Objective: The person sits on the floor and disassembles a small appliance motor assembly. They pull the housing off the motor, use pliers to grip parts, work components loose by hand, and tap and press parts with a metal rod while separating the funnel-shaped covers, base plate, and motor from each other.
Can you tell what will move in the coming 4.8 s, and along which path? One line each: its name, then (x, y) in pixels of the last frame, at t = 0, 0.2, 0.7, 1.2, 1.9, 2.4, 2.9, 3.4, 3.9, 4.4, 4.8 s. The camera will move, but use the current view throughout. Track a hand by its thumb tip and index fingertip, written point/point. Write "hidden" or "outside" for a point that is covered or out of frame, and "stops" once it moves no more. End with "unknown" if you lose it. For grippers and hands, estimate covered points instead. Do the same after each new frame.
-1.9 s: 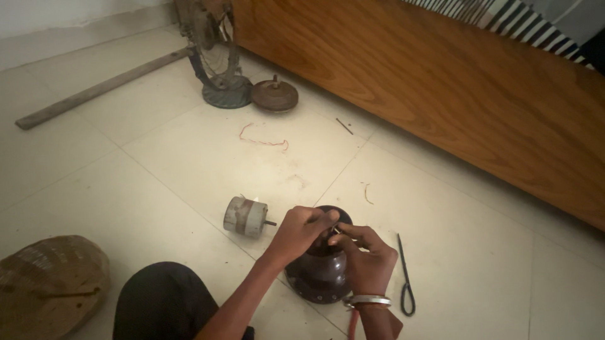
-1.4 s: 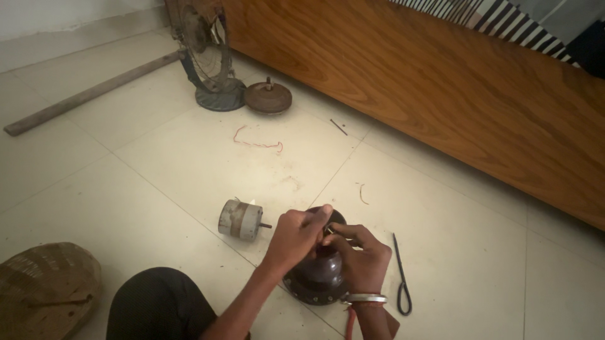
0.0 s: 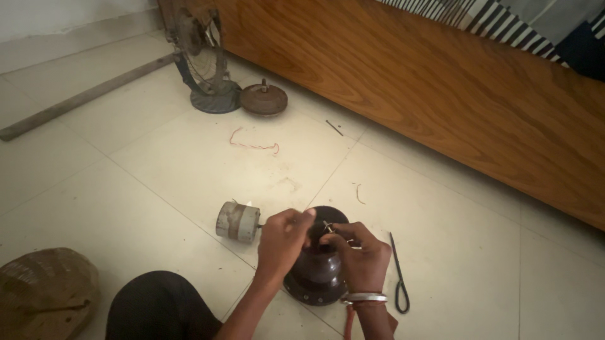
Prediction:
red-handled pliers: (349, 319) (349, 319) (349, 319) (349, 319) (349, 319) (349, 319) (356, 305) (369, 310) (403, 286) (365, 271) (369, 260)
left hand: (312, 212)/(310, 230) (325, 216)/(324, 229) (291, 220)/(292, 226) (318, 282)/(297, 238) (326, 275)/(304, 230) (312, 274)/(290, 238) (292, 254)/(283, 243) (336, 244)/(323, 223) (333, 260)/(331, 223) (320, 261)/(330, 227) (321, 263)/(332, 229)
right hand: (329, 235)/(333, 228) (328, 234)/(332, 226) (333, 238)/(338, 230) (344, 243)/(350, 232) (359, 237)/(368, 230) (377, 320)/(382, 308) (349, 325)/(368, 323) (354, 318)/(351, 309) (380, 328)/(359, 325) (361, 324)/(332, 309) (361, 310)/(333, 299)

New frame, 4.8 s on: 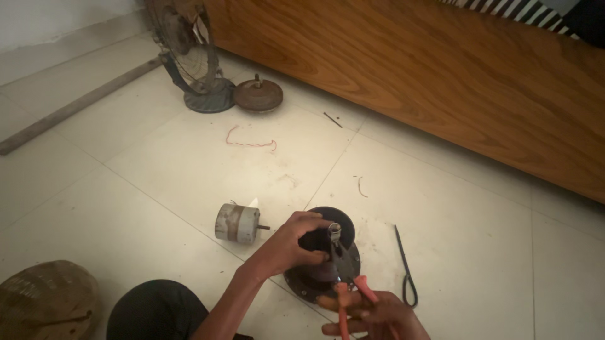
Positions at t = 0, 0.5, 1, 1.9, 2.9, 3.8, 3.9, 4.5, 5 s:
red-handled pliers: (349, 283) (335, 278) (332, 262) (324, 273) (377, 288) (347, 295) (346, 293) (330, 293) (338, 297)
left hand: (325, 261)/(335, 226) (324, 260)/(336, 226) (322, 261)/(336, 227) (328, 240)/(333, 236) (337, 230)/(342, 230) (344, 236)/(339, 232) (342, 235)/(338, 233) (344, 234)/(334, 244) (344, 234)/(335, 244)
right hand: (368, 307)/(339, 297) (372, 316)/(356, 298) (381, 316)/(365, 296) (366, 306)/(359, 294) (373, 306)/(360, 291) (348, 326)/(370, 314) (348, 329)/(367, 318) (352, 311)/(377, 319) (354, 300)/(351, 296)

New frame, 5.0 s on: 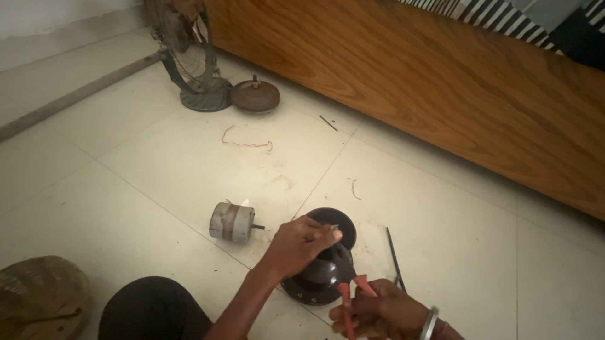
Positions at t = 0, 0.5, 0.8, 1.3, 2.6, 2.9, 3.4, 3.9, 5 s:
left hand: (338, 235)/(329, 245) (339, 259)/(327, 243) (328, 268)/(323, 239) (320, 277)/(329, 230) (341, 240)/(322, 248) (341, 241)/(324, 241) (341, 243)/(322, 244) (342, 244)/(319, 249) (346, 246)/(331, 241)
right hand: (347, 301)/(343, 297) (351, 306)/(347, 308) (346, 300)/(343, 302) (351, 299)/(351, 302) (345, 302)/(342, 301) (336, 298)/(335, 301) (346, 318)/(366, 317) (350, 312)/(364, 314) (362, 307)/(350, 300)

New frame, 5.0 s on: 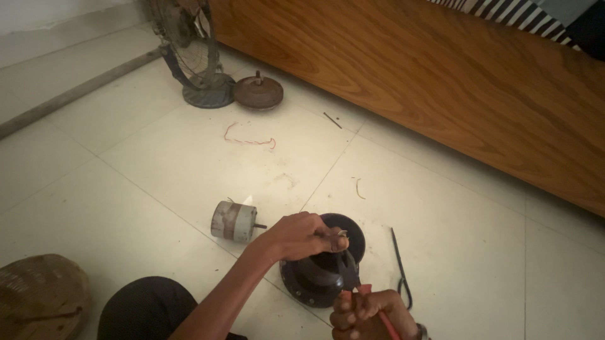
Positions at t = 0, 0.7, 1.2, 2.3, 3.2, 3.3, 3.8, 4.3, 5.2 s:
red-handled pliers: (354, 290) (359, 281) (393, 310) outside stops
left hand: (349, 247)/(334, 241) (350, 245)/(323, 250) (340, 243)/(307, 258) (345, 233)/(343, 229) (336, 239)/(343, 228) (334, 239)/(340, 229) (326, 237)/(338, 226) (323, 237)/(335, 230) (330, 231)/(340, 228)
right hand: (365, 309)/(353, 302) (362, 294)/(377, 295) (380, 309)/(405, 307) (340, 250)/(343, 246) (340, 254)/(348, 249) (343, 251)/(346, 247) (331, 253)/(339, 246) (325, 259)/(325, 258) (329, 265)/(337, 248)

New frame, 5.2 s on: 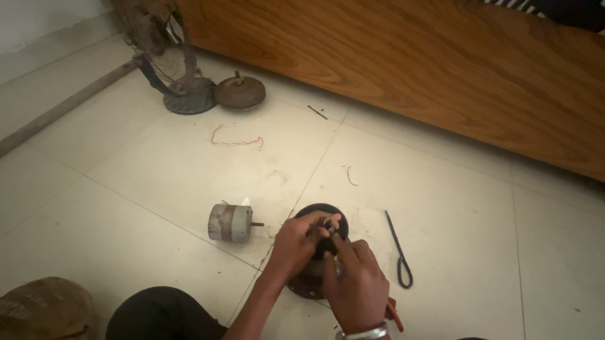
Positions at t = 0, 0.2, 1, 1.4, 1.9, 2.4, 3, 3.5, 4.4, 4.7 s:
right hand: (329, 254)/(334, 236) (334, 252)/(339, 238) (335, 252)/(339, 234) (337, 250)/(339, 237) (334, 249)/(342, 236) (336, 245)/(339, 237) (336, 244)/(340, 237) (336, 244)/(340, 241) (336, 248)/(342, 242) (335, 250)/(347, 237)

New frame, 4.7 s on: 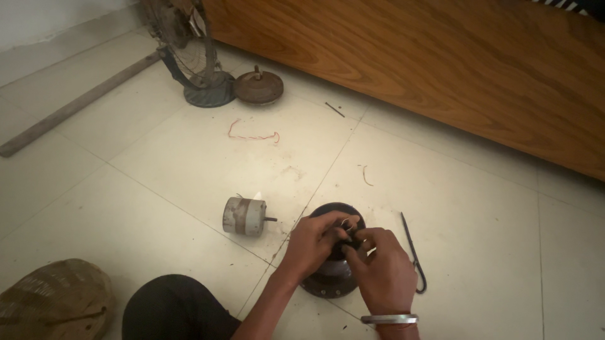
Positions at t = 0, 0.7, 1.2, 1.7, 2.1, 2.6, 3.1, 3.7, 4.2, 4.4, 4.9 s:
dark funnel-shaped cover: (337, 229) (337, 229) (337, 229) (337, 229) (337, 229) (337, 229) (337, 226) (348, 228) (339, 223) (341, 221) (350, 221)
small metal bolt: hidden (339, 226) (338, 225) (332, 223) (329, 220) (328, 230) (328, 241) (334, 243) (330, 241) (332, 239) (338, 240)
left hand: (338, 230)/(353, 220) (334, 231)/(336, 214) (329, 227)/(335, 215) (318, 223)/(329, 215) (317, 217)/(322, 211) (342, 229)/(336, 215) (316, 212)/(316, 209) (315, 212)/(327, 210) (349, 255)/(340, 231) (351, 247)/(338, 229) (352, 245)/(341, 232)
right hand: (347, 249)/(361, 237) (347, 237)/(349, 228) (349, 233)/(350, 227) (336, 232)/(344, 215) (341, 231)/(349, 215) (350, 236)/(366, 202) (357, 235)/(354, 218) (320, 259)/(360, 214) (315, 252)/(353, 213) (314, 248)/(355, 209) (317, 247)/(371, 211)

